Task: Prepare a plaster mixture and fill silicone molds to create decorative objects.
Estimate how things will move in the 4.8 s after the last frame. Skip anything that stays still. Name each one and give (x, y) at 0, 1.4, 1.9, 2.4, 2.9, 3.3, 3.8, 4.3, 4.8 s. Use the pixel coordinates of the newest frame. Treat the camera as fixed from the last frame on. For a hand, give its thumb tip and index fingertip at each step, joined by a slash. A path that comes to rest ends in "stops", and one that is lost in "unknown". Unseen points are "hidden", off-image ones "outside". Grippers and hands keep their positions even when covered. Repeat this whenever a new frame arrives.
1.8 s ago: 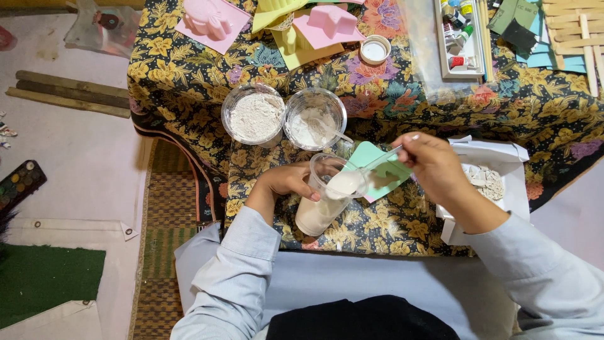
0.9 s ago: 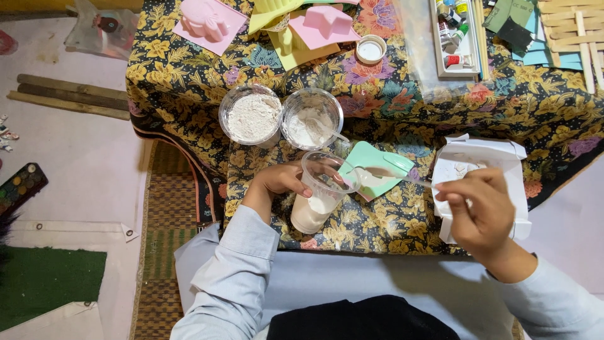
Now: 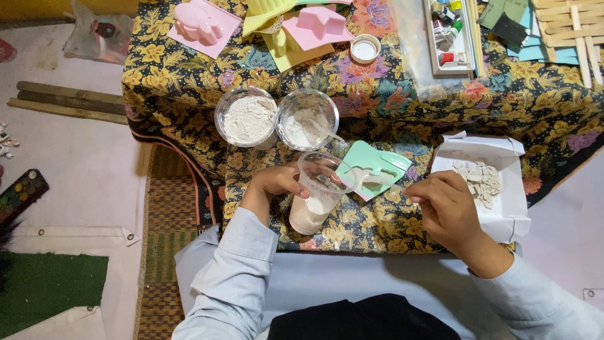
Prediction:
clear plastic spoon: (393, 186) (407, 161) (333, 188) (341, 184) (383, 157) (411, 162) (395, 183) (386, 188) (401, 164)
right hand: (412, 190)/(405, 194) (474, 149)/(453, 154) (346, 173)/(338, 181) (363, 158)/(347, 167) (437, 129)/(422, 132) (471, 149)/(457, 152) (426, 199)/(415, 194) (415, 203)/(405, 199) (468, 157)/(454, 156)

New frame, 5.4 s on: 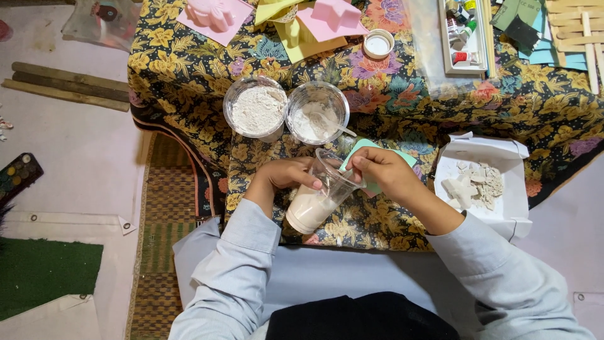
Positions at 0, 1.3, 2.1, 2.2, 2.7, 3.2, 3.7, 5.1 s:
clear plastic spoon: (338, 182) (412, 159) (390, 177) (393, 177) (392, 176) (399, 177) (403, 174) (420, 152)
left hand: (319, 182)/(335, 176) (310, 187)/(337, 179) (309, 194)/(341, 185) (308, 190)/(341, 181) (305, 189)/(337, 179) (306, 191)/(337, 181) (309, 187)/(340, 169) (308, 193)/(334, 181)
right hand: (354, 159)/(344, 172) (464, 144)/(451, 147) (416, 186)/(407, 186) (427, 188)/(413, 187) (424, 183)/(411, 185) (428, 179)/(417, 184) (434, 175)/(422, 178) (488, 142)/(469, 146)

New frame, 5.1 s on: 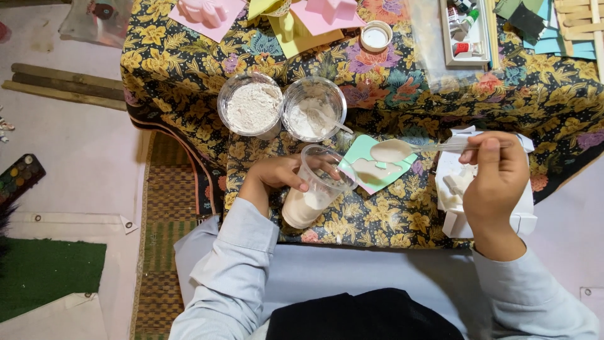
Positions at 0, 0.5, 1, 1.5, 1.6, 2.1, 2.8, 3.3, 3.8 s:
clear plastic cup of plaster mixture: (316, 188) (328, 222) (352, 221) (358, 212) (359, 207) (359, 191) (325, 182) (326, 174) (340, 183)
clear plastic spoon: (423, 148) (407, 175) (396, 228) (368, 219) (367, 203) (374, 192) (423, 141) (412, 175) (449, 150)
left hand: (308, 191)/(335, 179) (308, 249)/(354, 192) (350, 242)/(373, 188) (356, 231)/(372, 184) (357, 223)/(371, 181) (350, 215)/(372, 161) (323, 222)/(323, 144) (330, 214)/(324, 134) (345, 224)/(331, 141)
right hand: (492, 138)/(473, 142) (445, 186)/(432, 182) (443, 249)/(426, 245) (380, 248)/(373, 234) (384, 226)/(371, 218) (422, 191)/(397, 195) (485, 123)/(468, 129) (459, 191)/(443, 189) (531, 143)/(508, 144)

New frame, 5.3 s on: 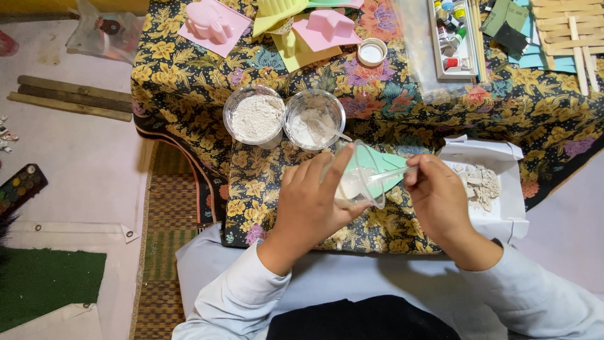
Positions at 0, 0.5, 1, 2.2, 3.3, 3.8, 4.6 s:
clear plastic cup of plaster mixture: (351, 179) (313, 189) (312, 186) (315, 187) (352, 204) (331, 192) (359, 136)
clear plastic spoon: (382, 176) (427, 156) (402, 180) (419, 182) (358, 218) (337, 210) (377, 138)
left hand: (368, 205)/(351, 144) (315, 218)/(323, 163) (313, 215)/(324, 158) (315, 217)/(328, 163) (353, 221)/(362, 183) (345, 215)/(324, 190) (379, 168)/(387, 99)
right hand: (426, 161)/(410, 164) (481, 140)/(465, 145) (440, 190)/(424, 187) (453, 187)/(442, 190) (368, 244)/(363, 237) (354, 237)/(349, 222) (413, 118)/(393, 128)

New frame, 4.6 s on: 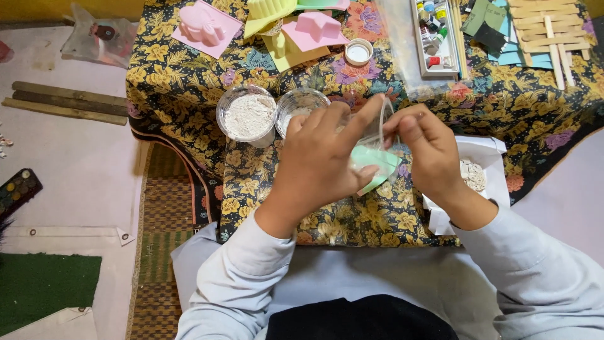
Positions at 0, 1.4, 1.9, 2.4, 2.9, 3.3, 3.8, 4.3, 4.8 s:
clear plastic cup of plaster mixture: (354, 137) (301, 164) (303, 165) (303, 165) (306, 168) stops
clear plastic spoon: (371, 138) (377, 175) (376, 176) (379, 177) (391, 185) (392, 187) (388, 177) (394, 185) (411, 176)
left hand: (374, 168)/(379, 100) (313, 201)/(301, 122) (315, 205)/(303, 125) (316, 206)/(304, 125) (317, 207)/(307, 126) (317, 207)/(306, 126) (317, 202)/(309, 131) stops
right hand: (405, 118)/(387, 129) (397, 178)/(390, 181) (394, 187)/(387, 187) (404, 187)/(397, 186) (419, 197)/(406, 195) (418, 196)/(407, 197) (415, 186)/(404, 187) (424, 189)/(411, 192) (444, 185)/(434, 185)

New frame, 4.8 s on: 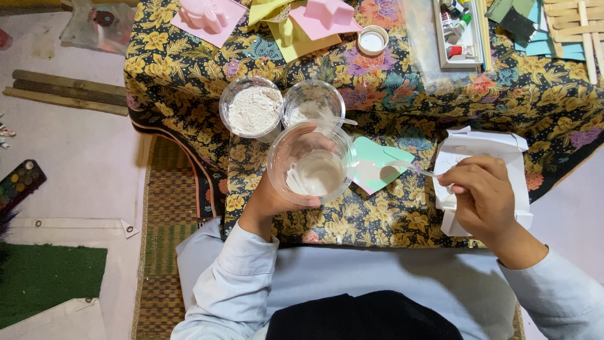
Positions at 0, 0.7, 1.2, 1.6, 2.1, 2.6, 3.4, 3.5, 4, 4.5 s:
clear plastic cup of plaster mixture: (312, 166) (343, 190) (349, 196) (348, 186) (333, 181) (328, 182) (337, 201) (340, 202) (340, 196) (338, 192)
clear plastic spoon: (420, 171) (417, 207) (353, 193) (375, 176) (425, 165) (394, 190) (380, 205) (365, 203) (364, 199) (358, 192)
left hand: (322, 203)/(316, 126) (357, 216)/(356, 168) (350, 215)/(370, 167) (345, 213)/(364, 152) (339, 215)/(337, 146) (331, 217)/(331, 144) (337, 225)/(350, 167) (336, 230)/(353, 169) (338, 240)/(349, 152) (340, 233)/(339, 154)
right hand: (455, 181)/(444, 181) (505, 257)/(476, 232) (366, 206)/(359, 203) (419, 165)/(396, 168) (502, 164)/(480, 164) (431, 208)/(418, 202) (437, 240)/(418, 224) (411, 230)/(392, 218) (397, 203)/(387, 166) (381, 204)/(373, 165)

